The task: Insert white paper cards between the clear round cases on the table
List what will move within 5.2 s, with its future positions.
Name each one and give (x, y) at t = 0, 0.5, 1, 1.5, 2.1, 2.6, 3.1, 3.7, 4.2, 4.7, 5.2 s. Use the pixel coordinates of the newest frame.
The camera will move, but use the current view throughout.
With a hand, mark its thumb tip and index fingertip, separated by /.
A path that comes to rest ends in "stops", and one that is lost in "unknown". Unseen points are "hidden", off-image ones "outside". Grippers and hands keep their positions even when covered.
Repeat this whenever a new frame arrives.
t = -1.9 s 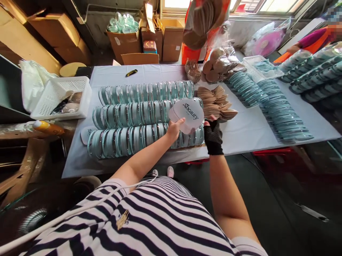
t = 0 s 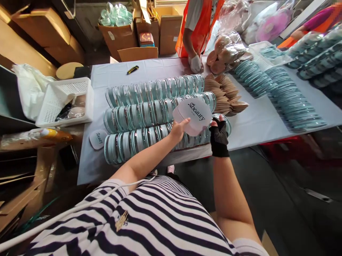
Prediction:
stack of white Sbeauty paper cards: (192, 116) (186, 121) (187, 125) (176, 112) (176, 114) (178, 116) (161, 113) (160, 114) (164, 116) (151, 116) (149, 115)
white Sbeauty paper card: hidden (193, 119) (196, 124) (183, 147) hidden hidden hidden hidden hidden hidden hidden
white Sbeauty paper card: hidden hidden hidden hidden hidden (183, 114) (179, 154) (168, 140) hidden hidden hidden
white Sbeauty paper card: hidden hidden hidden hidden hidden hidden hidden hidden hidden (181, 133) (159, 143)
left hand: (190, 118)/(187, 113) (188, 124)/(185, 118) (187, 128)/(184, 122) (172, 115)/(171, 110) (173, 116)/(171, 111) (178, 118)/(175, 113) (157, 115)/(155, 110) (158, 115)/(155, 111) (164, 118)/(161, 114) (148, 119)/(145, 114) (145, 118)/(144, 114)
right hand: (208, 124)/(210, 119) (195, 127)/(207, 115) (207, 130)/(212, 123) (191, 154)/(190, 150) (181, 141)/(181, 143) (195, 119)/(199, 112) (184, 158)/(185, 154) (170, 144)/(172, 146) (181, 124)/(186, 117) (183, 144)/(186, 139) (161, 152)/(164, 149)

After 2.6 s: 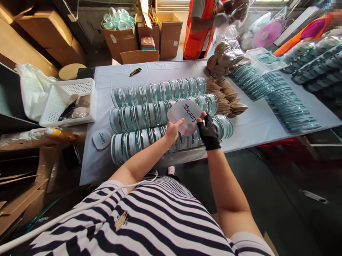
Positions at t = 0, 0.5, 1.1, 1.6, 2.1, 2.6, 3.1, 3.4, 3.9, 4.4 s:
stack of white Sbeauty paper cards: (183, 117) (166, 114) (165, 114) (170, 116) (157, 116) (155, 115) (155, 117) (157, 118) (148, 123) (143, 118)
white Sbeauty paper card: (189, 114) (184, 154) (173, 140) hidden hidden hidden hidden hidden hidden hidden
white Sbeauty paper card: hidden hidden hidden hidden (187, 133) (164, 143) hidden hidden hidden hidden
white Sbeauty paper card: hidden hidden hidden hidden hidden hidden hidden hidden (157, 124) (155, 147)
left hand: (184, 119)/(181, 114) (163, 115)/(160, 110) (163, 116)/(160, 111) (170, 119)/(166, 114) (155, 119)/(151, 114) (151, 118)/(149, 114) (153, 119)/(150, 114) (155, 119)/(153, 115) (153, 127)/(151, 122) (139, 120)/(138, 115)
right hand: (200, 120)/(203, 113) (189, 158)/(190, 154) (175, 144)/(176, 146) (187, 125)/(191, 118) (189, 143)/(192, 139) (166, 151)/(168, 149) (163, 147)/(164, 147) (158, 148)/(157, 152) (161, 131)/(165, 123) (156, 156)/(160, 153)

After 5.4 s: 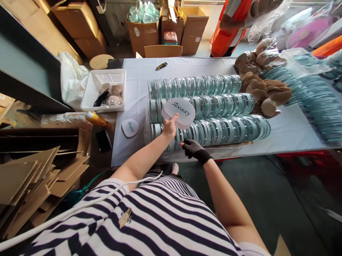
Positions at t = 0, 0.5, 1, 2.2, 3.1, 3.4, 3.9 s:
stack of white Sbeauty paper cards: (178, 112) (178, 115) (166, 113) (165, 116) (153, 110) stops
white Sbeauty paper card: hidden (188, 115) (174, 141) hidden hidden hidden hidden
white Sbeauty paper card: hidden hidden hidden (174, 116) (166, 142) hidden hidden
left hand: (178, 113)/(174, 108) (180, 117)/(176, 113) (164, 112)/(162, 106) (168, 119)/(166, 117) (149, 111)/(146, 105) (149, 111)/(147, 106) (149, 113)/(148, 111)
right hand: (183, 139)/(182, 140) (193, 125)/(193, 119) (175, 146)/(178, 144) (179, 127)/(181, 122) (165, 144)/(167, 144) (158, 147)/(157, 145) unknown

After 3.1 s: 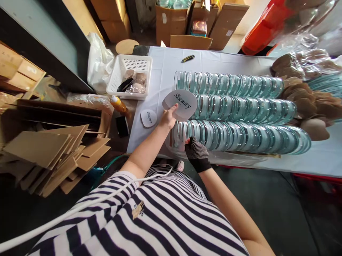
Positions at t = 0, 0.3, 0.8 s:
right hand: (187, 142)/(187, 142) (179, 143)/(177, 140) unknown

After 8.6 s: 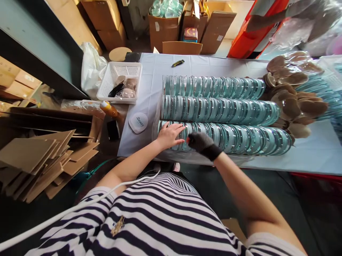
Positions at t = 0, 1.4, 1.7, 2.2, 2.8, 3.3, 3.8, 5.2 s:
left hand: (184, 140)/(185, 128) (205, 144)/(208, 128) (207, 146)/(210, 130) (212, 144)/(213, 130) (219, 146)/(222, 130) (233, 147)/(239, 132) (232, 148)/(237, 132) (246, 147)/(246, 130)
right hand: (189, 141)/(186, 141) (214, 132)/(211, 128) (211, 124)/(208, 123) (217, 150)/(213, 148) (225, 152)/(221, 151) (239, 130)/(236, 126) (233, 157)/(230, 156) (250, 133)/(242, 119)

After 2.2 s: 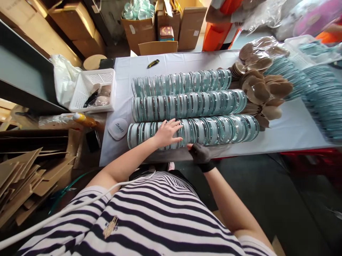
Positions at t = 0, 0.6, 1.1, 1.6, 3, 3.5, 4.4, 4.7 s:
left hand: (183, 138)/(184, 125) (192, 139)/(193, 123) (205, 138)/(208, 122) (205, 139)/(208, 123) (218, 136)/(217, 120) stops
right hand: (192, 143)/(189, 142) (199, 143)/(198, 144) (210, 121)/(208, 117) (210, 147)/(208, 146) (221, 122)/(213, 109) unknown

